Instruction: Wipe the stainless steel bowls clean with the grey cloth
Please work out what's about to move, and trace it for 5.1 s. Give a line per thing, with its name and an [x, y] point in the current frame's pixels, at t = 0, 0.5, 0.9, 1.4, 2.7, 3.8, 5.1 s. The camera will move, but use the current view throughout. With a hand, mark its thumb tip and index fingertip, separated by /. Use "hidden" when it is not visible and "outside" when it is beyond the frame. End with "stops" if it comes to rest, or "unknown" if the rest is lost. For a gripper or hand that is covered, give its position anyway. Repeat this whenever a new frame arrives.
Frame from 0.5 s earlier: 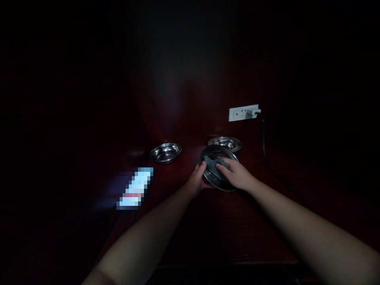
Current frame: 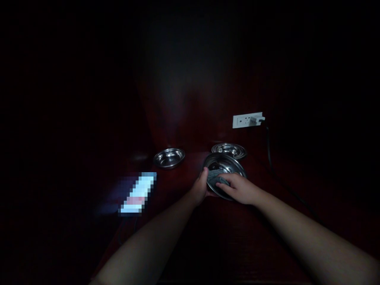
left hand: [205, 167]/[217, 170] [206, 167]/[216, 170] [206, 168]/[215, 170] [207, 168]/[215, 169] [206, 168]/[215, 169] [202, 165]/[211, 167] [211, 169]/[210, 166]
right hand: [216, 185]/[217, 189] [216, 188]/[215, 191] [216, 189]/[215, 191] [216, 190]/[215, 191] [216, 187]/[215, 191] [219, 189]/[207, 181] [218, 183]/[208, 180]

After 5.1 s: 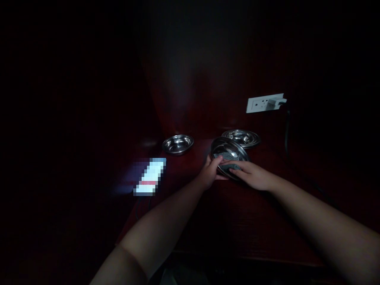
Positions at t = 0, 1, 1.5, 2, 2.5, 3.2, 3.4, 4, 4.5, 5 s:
right hand: [229, 169]/[218, 166] [229, 169]/[220, 166] [229, 172]/[221, 170] [233, 168]/[229, 172] [232, 168]/[228, 171] [231, 172]/[224, 173] [230, 171]/[225, 175] [228, 171]/[217, 165] [228, 172]/[219, 172] [228, 172]/[226, 176]

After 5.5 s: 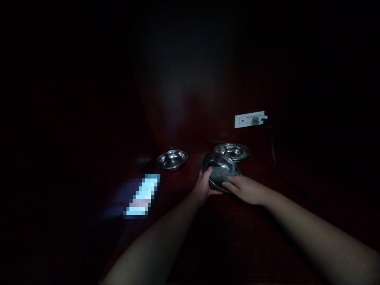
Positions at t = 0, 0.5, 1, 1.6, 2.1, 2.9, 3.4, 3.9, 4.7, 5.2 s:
stainless steel bowl: [221, 173] [224, 169] [226, 171] [225, 172] [224, 171] [226, 173] [229, 175] [229, 175] [231, 175] [231, 177]
grey cloth: [221, 176] [220, 172] [221, 177] [220, 176] [220, 179] [222, 180] [225, 184] [224, 184] [226, 182] [236, 166]
left hand: [210, 167]/[212, 167] [223, 177]/[216, 167] [214, 171]/[219, 167] [217, 173]/[220, 168] [212, 170]/[218, 169] [213, 170]/[219, 168] [217, 173]/[221, 173] [217, 173]/[220, 171] [223, 178]/[220, 169] [219, 174]/[219, 168]
right hand: [222, 185]/[217, 185] [222, 181]/[220, 187] [221, 187]/[213, 182] [221, 186]/[214, 185] [220, 187]/[220, 192] [221, 188]/[222, 193] [221, 191]/[217, 193] [223, 191]/[222, 193] [222, 185]/[220, 189] [238, 161]/[236, 164]

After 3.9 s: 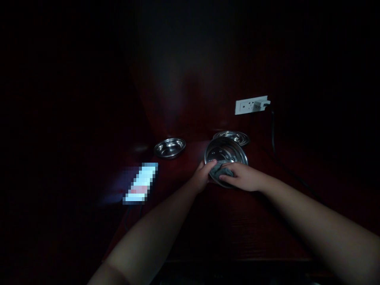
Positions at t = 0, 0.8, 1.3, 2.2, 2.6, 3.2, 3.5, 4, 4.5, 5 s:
grey cloth: [221, 171] [224, 168] [234, 153] [224, 171] [223, 171] [224, 172] [225, 173] [227, 173] [237, 153] [221, 169]
left hand: [215, 160]/[218, 158] [221, 165]/[218, 156] [217, 161]/[217, 156] stops
right hand: [220, 177]/[219, 179] [220, 172]/[217, 175] [237, 147]/[234, 151] [220, 171]/[218, 174] [219, 174]/[216, 175] [220, 176]/[218, 178] [222, 178]/[222, 179] [221, 176]/[219, 178] [240, 143]/[235, 146] [220, 172]/[216, 174]

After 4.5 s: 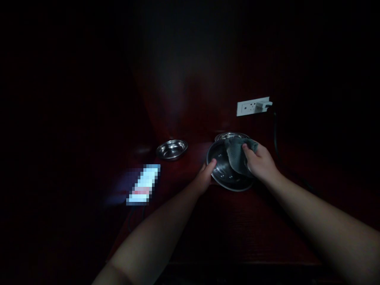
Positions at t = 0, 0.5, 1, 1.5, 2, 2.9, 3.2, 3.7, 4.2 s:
grey cloth: [239, 154] [224, 171] [225, 172] [225, 173] stops
left hand: [214, 159]/[217, 157] [213, 157]/[218, 157] [214, 158]/[218, 157] [215, 159]/[219, 157] [215, 160]/[218, 157] [227, 170]/[227, 160] [227, 169]/[227, 159] [221, 166]/[221, 158] [219, 164]/[221, 159]
right hand: [243, 145]/[237, 147] [223, 173]/[218, 176] [222, 176]/[219, 178] [222, 178]/[221, 180] [232, 182]/[229, 183] [230, 180]/[227, 179] [233, 180]/[229, 178] [230, 183]/[227, 183] [223, 182]/[217, 178]

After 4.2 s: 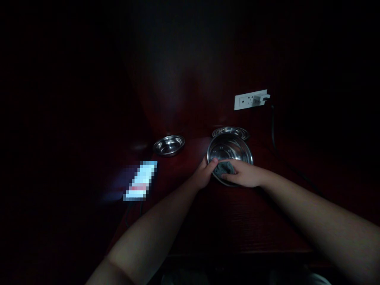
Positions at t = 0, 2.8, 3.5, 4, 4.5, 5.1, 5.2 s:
grey cloth: [224, 169] [226, 173] [226, 173] [225, 164] [226, 149] [223, 165] [223, 166]
right hand: [221, 176]/[215, 173] [230, 178]/[226, 181] [230, 177]/[223, 180] [225, 166]/[219, 166] [232, 155]/[222, 147] [220, 171]/[217, 174] [220, 172]/[219, 175]

